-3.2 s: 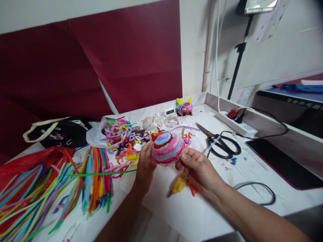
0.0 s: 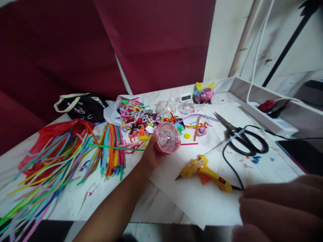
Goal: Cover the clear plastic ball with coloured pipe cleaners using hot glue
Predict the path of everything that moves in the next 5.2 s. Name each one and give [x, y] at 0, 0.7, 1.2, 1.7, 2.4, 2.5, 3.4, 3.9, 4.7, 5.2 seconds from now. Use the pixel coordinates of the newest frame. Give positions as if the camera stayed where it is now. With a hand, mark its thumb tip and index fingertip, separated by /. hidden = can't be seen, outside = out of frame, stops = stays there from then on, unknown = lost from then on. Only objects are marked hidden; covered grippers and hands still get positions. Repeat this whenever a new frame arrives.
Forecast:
plastic ball wrapped in coloured pipe cleaners: [167, 138] [165, 136] [173, 142] [180, 131] [179, 127] [180, 127] [177, 128] [177, 129] [171, 125] [164, 123]
left hand: [156, 132]/[165, 129] [172, 146]/[164, 124] [183, 159]/[172, 129] [165, 135]/[162, 123] [166, 137]/[168, 135] [168, 139]/[169, 135] [168, 138]/[167, 129] [167, 136]/[168, 127] [166, 139]/[163, 134] [161, 135]/[155, 129]

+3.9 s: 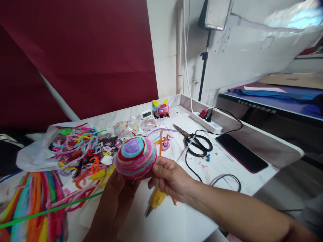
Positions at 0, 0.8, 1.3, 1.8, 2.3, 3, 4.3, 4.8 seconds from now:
plastic ball wrapped in coloured pipe cleaners: [136, 157] [128, 156] [119, 154] [116, 155] [109, 157] [115, 156] [129, 171] [125, 171]
orange pipe cleaner: [161, 143] [161, 143] [161, 143] [156, 144] [153, 144] [158, 127] [171, 176] [166, 182]
left hand: [125, 172]/[128, 157] [122, 178]/[121, 168] [116, 173]/[110, 166] [113, 170]/[109, 167] [110, 168]/[103, 170] [116, 167]/[110, 166] [133, 173]/[129, 170] [134, 178]/[126, 170]
right hand: [154, 167]/[150, 169] [150, 168]/[147, 176] [168, 146]/[169, 150] unknown

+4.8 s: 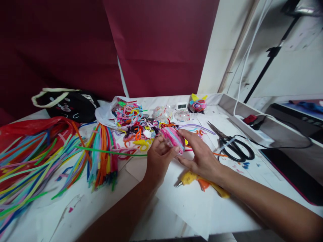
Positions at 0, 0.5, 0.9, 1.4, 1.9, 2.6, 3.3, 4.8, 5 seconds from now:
plastic ball wrapped in coloured pipe cleaners: [173, 140] [173, 142] [171, 137] [169, 137] [166, 135] [164, 136] [166, 137] stops
yellow hot glue gun: [196, 178] [196, 178] [196, 178] [198, 174] [210, 148] [212, 149] [204, 158] [204, 161] [203, 161]
orange pipe cleaner: [220, 155] [223, 156] [196, 149] [195, 141] stops
left hand: [180, 147]/[171, 140] [166, 136]/[169, 137] [166, 137]/[164, 139] [164, 138]/[161, 139] [164, 137]/[160, 139] [165, 137]/[159, 141] [168, 139]/[163, 143] stops
right hand: [178, 156]/[178, 133] [181, 158]/[178, 138] [201, 162]/[198, 155] [210, 185]/[215, 187] [222, 168]/[218, 162] [203, 162]/[203, 155] [198, 170]/[197, 161] [200, 173]/[200, 161] [199, 172]/[200, 160]

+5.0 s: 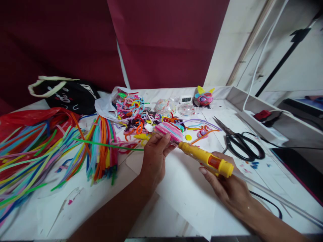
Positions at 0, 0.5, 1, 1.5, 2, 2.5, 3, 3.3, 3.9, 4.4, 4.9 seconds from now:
yellow hot glue gun: [209, 159] [208, 161] [209, 162] [208, 162] [209, 164] stops
left hand: [172, 134]/[165, 140] [173, 135]/[167, 140] [172, 134]/[164, 140] [174, 136]/[166, 142] [171, 134]/[166, 139] [169, 133]/[163, 138] [171, 134]/[165, 140] [168, 133]/[163, 136] [165, 132]/[161, 135] [172, 135]/[166, 141] [175, 138]/[169, 144]
right hand: [204, 170]/[206, 158] [205, 171]/[206, 160] [207, 172]/[207, 161] [206, 172]/[206, 160] [207, 174]/[206, 162] stops

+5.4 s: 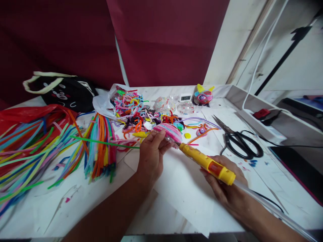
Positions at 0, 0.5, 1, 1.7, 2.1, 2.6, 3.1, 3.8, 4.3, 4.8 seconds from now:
left hand: [167, 131]/[162, 134] [164, 129]/[160, 130] [161, 129]/[158, 130] [162, 130]/[160, 131] [167, 132]/[163, 135] [173, 135]/[170, 140] [167, 130]/[163, 136] [159, 130]/[157, 129] [157, 129]/[154, 128] [152, 126]/[151, 125]
right hand: [208, 174]/[207, 161] [210, 173]/[208, 161] [209, 174]/[208, 161] [209, 173]/[208, 161] [209, 174]/[207, 161] [209, 173]/[206, 161] [210, 174]/[208, 161] [210, 174]/[207, 162] [209, 172]/[207, 161] [209, 177]/[210, 176]

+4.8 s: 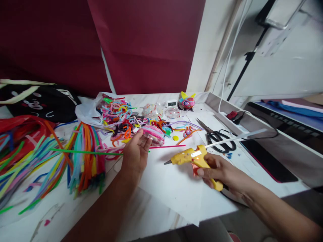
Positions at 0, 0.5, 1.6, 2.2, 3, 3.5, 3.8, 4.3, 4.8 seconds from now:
yellow hot glue gun: [196, 157] [183, 172] [182, 174] stops
orange pipe cleaner: [186, 137] [186, 137] [182, 129] [171, 134] [164, 139] stops
left hand: [142, 132]/[140, 131] [143, 131]/[142, 130] [145, 133]/[143, 130] [154, 132]/[150, 137] [160, 134]/[154, 139] stops
right hand: [194, 171]/[196, 171] [187, 185]/[186, 185] [183, 139]/[182, 142] [179, 138]/[177, 139] [173, 144]/[171, 146] [172, 145]/[171, 148] [172, 145]/[171, 148] [168, 143]/[172, 148] [167, 145]/[171, 149]

